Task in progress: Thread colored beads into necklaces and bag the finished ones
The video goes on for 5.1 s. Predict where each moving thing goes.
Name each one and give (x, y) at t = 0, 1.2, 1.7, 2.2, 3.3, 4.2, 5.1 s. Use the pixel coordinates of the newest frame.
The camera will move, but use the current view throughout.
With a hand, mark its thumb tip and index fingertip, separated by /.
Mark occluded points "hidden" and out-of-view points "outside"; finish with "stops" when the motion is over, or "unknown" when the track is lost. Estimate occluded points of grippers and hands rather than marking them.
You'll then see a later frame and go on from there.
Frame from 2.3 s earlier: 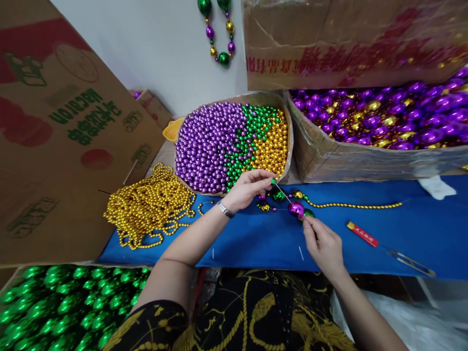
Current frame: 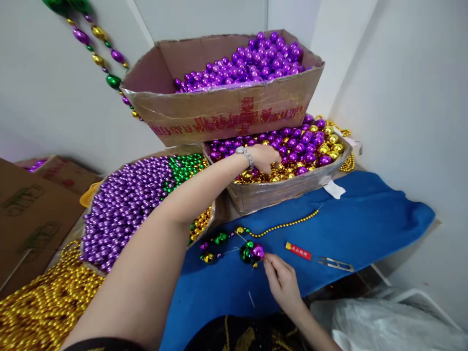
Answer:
long threading needle: hidden (218, 242) hidden hidden hidden hidden (164, 293)
small green bead: (250, 245) (225, 246) (227, 252) (224, 253) (225, 246) (216, 251) hidden
medium gold bead: hidden (193, 241) (198, 253) (194, 253) (219, 237) (207, 243) hidden
left hand: (268, 170)/(275, 168) (201, 254)/(202, 231) (200, 266)/(202, 239) (198, 265)/(197, 244) (184, 204)/(187, 203) (179, 238)/(184, 232) (75, 324)/(81, 314)
right hand: (266, 262)/(259, 261) (243, 267)/(238, 260) (239, 268)/(237, 264) (237, 270)/(235, 266) (230, 266)/(233, 266) (229, 271)/(230, 270) (190, 293)/(185, 290)

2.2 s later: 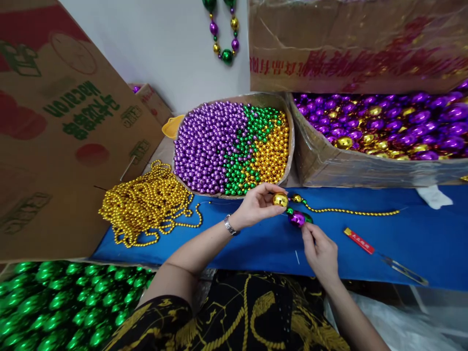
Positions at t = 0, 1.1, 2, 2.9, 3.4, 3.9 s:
long threading needle: hidden hidden hidden (240, 221) (237, 231) (235, 241)
left hand: (284, 211)/(282, 193) (256, 156)/(258, 156) (269, 182)/(268, 178) (196, 213)/(198, 208) unknown
right hand: (304, 230)/(299, 226) (296, 225)/(295, 225) (298, 228)/(296, 228) (263, 230)/(255, 226) (259, 238)/(253, 233) (257, 248)/(252, 242)

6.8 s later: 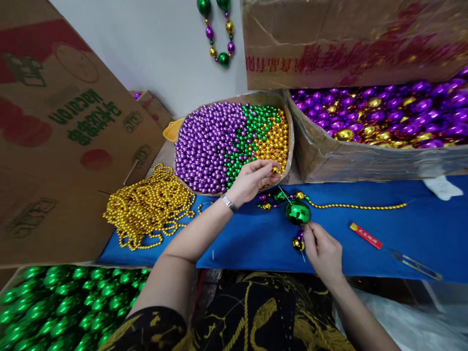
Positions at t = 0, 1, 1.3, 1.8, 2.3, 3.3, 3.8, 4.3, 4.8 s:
partly strung bead necklace: (294, 200) (293, 205) (296, 204) (292, 208) (272, 209) (274, 213) stops
long threading needle: (285, 194) (276, 216) (277, 215) (336, 202) (373, 205) (467, 215) (376, 192) (313, 208) (313, 206)
large green bead: (298, 213) (277, 223) (279, 225) (288, 230) (274, 229) (250, 227) stops
small gold bead: (276, 170) (269, 212) hidden hidden hidden hidden hidden hidden hidden
medium purple bead: hidden hidden hidden hidden hidden hidden (387, 115) (294, 175) (291, 185)
left hand: (274, 166)/(278, 164) (269, 210)/(269, 209) (276, 217)/(281, 215) (301, 241)/(301, 224) (263, 235)/(263, 232) (357, 151)/(344, 149) (391, 111)/(386, 108) (292, 171)/(293, 171) (294, 195)/(293, 179)
right hand: (305, 229)/(301, 227) (286, 234)/(283, 228) (284, 228)/(278, 216) (327, 224)/(318, 224) outside (450, 225)/(429, 219) (381, 223)/(368, 215) (330, 233)/(323, 226) (333, 233)/(325, 223)

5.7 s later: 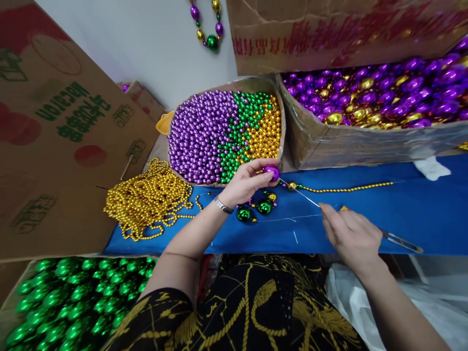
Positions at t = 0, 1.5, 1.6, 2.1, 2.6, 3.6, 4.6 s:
long threading needle: (301, 194) (286, 180) (287, 180) (297, 179) (312, 179) (328, 168) (291, 176)
medium purple bead: (271, 174) (300, 192) (301, 192) (310, 192) (324, 192) (339, 190) (306, 192)
small green bead: hidden (271, 162) (273, 163) (285, 161) (304, 159) (333, 178) (296, 182)
medium gold bead: hidden hidden hidden hidden hidden (330, 126) (276, 158)
left hand: (275, 175)/(279, 162) (271, 158)/(275, 161) (273, 158)/(277, 162) (285, 158)/(289, 160) (306, 153)/(307, 157) (331, 119)/(331, 115) (270, 149)/(283, 156)
right hand: (323, 213)/(320, 205) (309, 205)/(305, 199) (310, 205)/(305, 199) (319, 205)/(313, 200) (333, 205)/(327, 201) (344, 204)/(337, 199) (314, 206)/(310, 198)

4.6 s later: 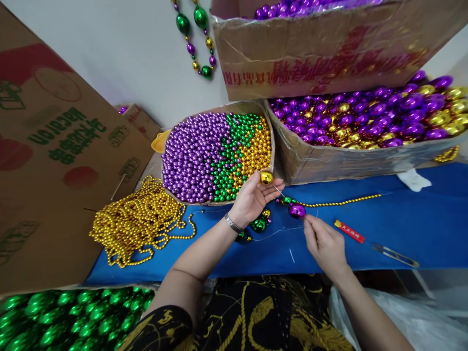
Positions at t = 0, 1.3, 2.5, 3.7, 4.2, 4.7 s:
long threading needle: (282, 194) (275, 188) (277, 203) (284, 203) (278, 204) (256, 207)
medium purple bead: (297, 210) (290, 211) (286, 213) (289, 214) (285, 210) (285, 210)
small green bead: (287, 200) (285, 203) (277, 204) hidden hidden hidden
medium gold bead: (266, 177) (282, 196) (268, 196) hidden hidden hidden
small purple bead: hidden hidden (258, 181) hidden (291, 226) hidden
left hand: (259, 169)/(272, 175) (264, 187)/(270, 174) (257, 177)/(256, 177) (213, 191)/(212, 181) unknown
right hand: (305, 224)/(301, 216) (290, 220)/(290, 221) (293, 223)/(290, 223) (293, 212)/(285, 207) (292, 213)/(285, 210) (271, 226)/(265, 221)

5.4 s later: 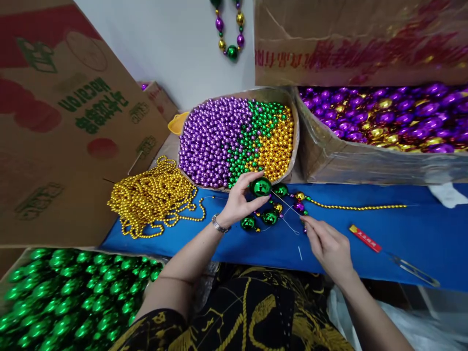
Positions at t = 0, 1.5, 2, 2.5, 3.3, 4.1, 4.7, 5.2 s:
long threading needle: (287, 204) (289, 194) (292, 192) (295, 190) (296, 194) (326, 213) (380, 204) (381, 205)
small purple bead: hidden (304, 230) (310, 230) (315, 231) (317, 232) hidden hidden hidden
large green bead: (261, 187) (301, 208) (305, 206) (309, 206) (311, 210) (323, 218) (345, 229) (340, 219)
small gold bead: hidden hidden hidden (285, 175) (293, 185) hidden hidden hidden
left hand: (268, 198)/(263, 174) (273, 168)/(275, 162) (271, 160)/(273, 160) (285, 173)/(288, 172) (293, 186)/(296, 179) (324, 209)/(324, 208) (332, 238)/(342, 218) (333, 222)/(333, 211)
right hand: (306, 227)/(299, 218) (308, 224)/(304, 221) (315, 224)/(309, 220) (319, 224)/(314, 219) (322, 226)/(317, 220) (334, 231)/(330, 220) (361, 222)/(346, 218) (369, 221)/(353, 215)

